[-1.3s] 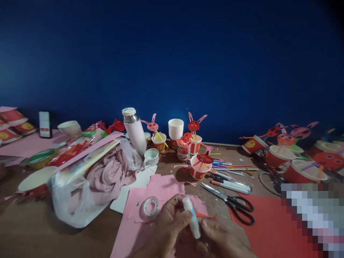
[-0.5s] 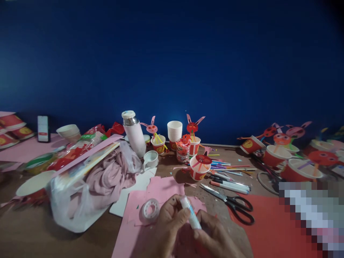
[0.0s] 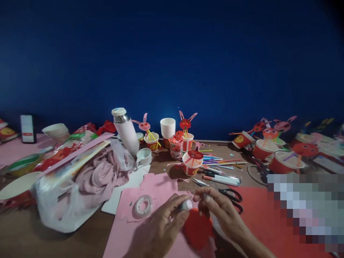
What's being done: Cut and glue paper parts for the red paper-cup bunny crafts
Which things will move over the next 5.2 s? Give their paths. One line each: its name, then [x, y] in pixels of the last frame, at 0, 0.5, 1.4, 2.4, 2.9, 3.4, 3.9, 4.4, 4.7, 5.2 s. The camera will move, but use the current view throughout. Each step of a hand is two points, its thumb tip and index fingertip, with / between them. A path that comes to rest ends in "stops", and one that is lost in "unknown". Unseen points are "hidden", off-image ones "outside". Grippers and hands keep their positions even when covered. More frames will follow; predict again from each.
white glue stick: [183, 208] [184, 210] [187, 219] [225, 173] [227, 169] stops
roll of clear tape: [143, 206] [143, 206] [143, 206] [143, 206] [143, 206] [148, 201] [160, 179] [161, 175] [159, 170] [159, 165]
jagged orange-red paper piece: [197, 228] [197, 228] [197, 228] [197, 228] [197, 228] [197, 228] [196, 223] [196, 223] [201, 220] [227, 204]
right hand: [207, 196]/[197, 195] [201, 199]/[196, 202] [193, 219]/[192, 221] [233, 174]/[232, 174] [236, 173]/[234, 170] unknown

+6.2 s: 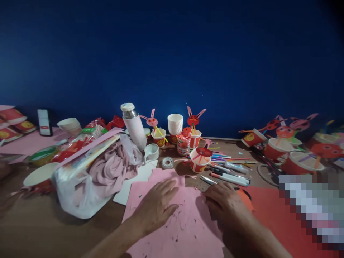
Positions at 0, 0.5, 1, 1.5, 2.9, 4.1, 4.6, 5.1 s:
pink paper sheet with cut edges: [180, 219] [182, 250] [180, 245] [170, 231] stops
left hand: [176, 206]/[179, 190] [175, 220]/[180, 212] [180, 216]/[178, 215] [178, 195]/[178, 200] [173, 185]/[175, 190] [180, 191]/[182, 194] [180, 196]/[182, 200] [178, 195]/[181, 197]
right hand: [208, 198]/[204, 198] [202, 208]/[198, 207] [201, 189]/[198, 191] [195, 177]/[197, 179] [193, 179]/[193, 183] [194, 190]/[193, 195] [192, 195]/[189, 194] [191, 194]/[186, 195]

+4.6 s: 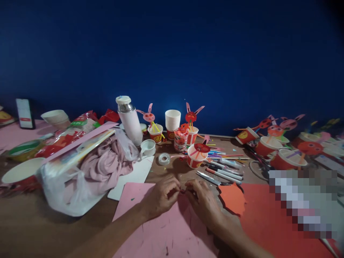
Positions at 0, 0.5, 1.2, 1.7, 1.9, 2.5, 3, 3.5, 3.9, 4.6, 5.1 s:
roll of clear tape: [164, 158] [164, 158] [164, 158] [164, 158] [164, 158] [164, 158] [166, 161] [154, 176] stops
left hand: [177, 191]/[179, 196] [176, 191]/[178, 192] [173, 183]/[177, 187] [178, 126]/[182, 129] [180, 128]/[180, 132] [179, 126]/[183, 128] [169, 161]/[170, 157] [154, 172]/[157, 172] [148, 160]/[150, 165] [174, 155]/[172, 157] [166, 151]/[169, 153]
right hand: [189, 191]/[186, 190] [188, 190]/[183, 191] [186, 190]/[184, 191] [186, 193]/[184, 195] [186, 192]/[183, 195] [186, 193]/[183, 196] [184, 193]/[182, 197] stops

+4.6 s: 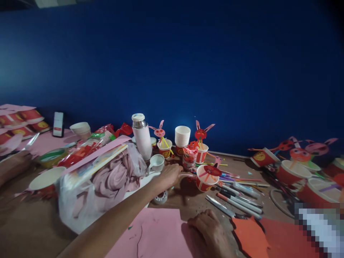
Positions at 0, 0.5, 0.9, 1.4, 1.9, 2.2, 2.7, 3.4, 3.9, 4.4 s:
left hand: [183, 174]/[181, 176] [175, 168]/[177, 171] [176, 168]/[179, 170] [172, 169]/[174, 171] [176, 173]/[175, 174] [173, 169]/[171, 172] [187, 143]/[186, 147] [168, 211]/[165, 224] [157, 202]/[159, 185] [159, 199]/[160, 183]
right hand: [192, 226]/[189, 231] [193, 225]/[189, 229] [192, 225]/[190, 230] [192, 226]/[190, 233] [192, 227]/[190, 232] [191, 224]/[188, 231] [191, 225]/[191, 234] [189, 224]/[188, 226] [192, 228]/[192, 236] [192, 232]/[192, 237]

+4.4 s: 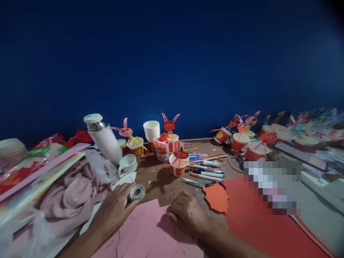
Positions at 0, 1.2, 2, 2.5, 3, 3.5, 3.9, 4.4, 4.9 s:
roll of clear tape: [137, 192] [152, 180] stops
jagged orange-red paper piece: [217, 197] [221, 191] [201, 202] [167, 226] [167, 217] [169, 217] [171, 230] stops
pink paper sheet with cut edges: [146, 233] outside outside [145, 238] stops
left hand: [135, 198]/[135, 183] [133, 201]/[140, 191] [147, 214]/[153, 207] [158, 226]/[158, 231] [156, 224]/[161, 222] [147, 224]/[153, 215] [146, 214]/[151, 216] [145, 213]/[149, 218] [148, 213]/[151, 219]
right hand: [170, 213]/[171, 218] [187, 211]/[189, 210] [203, 205]/[197, 207] [171, 214]/[174, 218] [178, 211]/[176, 217] [178, 218]/[175, 221] [186, 210]/[179, 212] [190, 158]/[188, 156] [187, 152]/[185, 155]

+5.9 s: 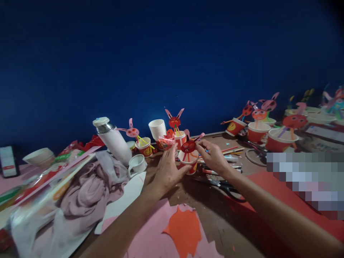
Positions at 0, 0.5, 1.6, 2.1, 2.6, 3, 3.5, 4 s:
red paper-cup bunny with pink arms: [189, 161] [186, 162] [152, 192] [140, 187] [137, 188] [137, 189] [150, 210] [154, 212]
left hand: [190, 165]/[178, 142] [190, 160]/[177, 141] [137, 191]/[131, 176] [125, 183]/[121, 172] [118, 186]/[119, 173] [121, 189]/[121, 174] [135, 199]/[136, 183] [141, 203]/[141, 187]
right hand: [197, 145]/[194, 149] [197, 145]/[192, 145] [225, 142]/[225, 142] [228, 143]/[229, 146] [179, 130]/[178, 131] [169, 134]/[171, 139] [166, 183]/[166, 188] [168, 187]/[167, 184]

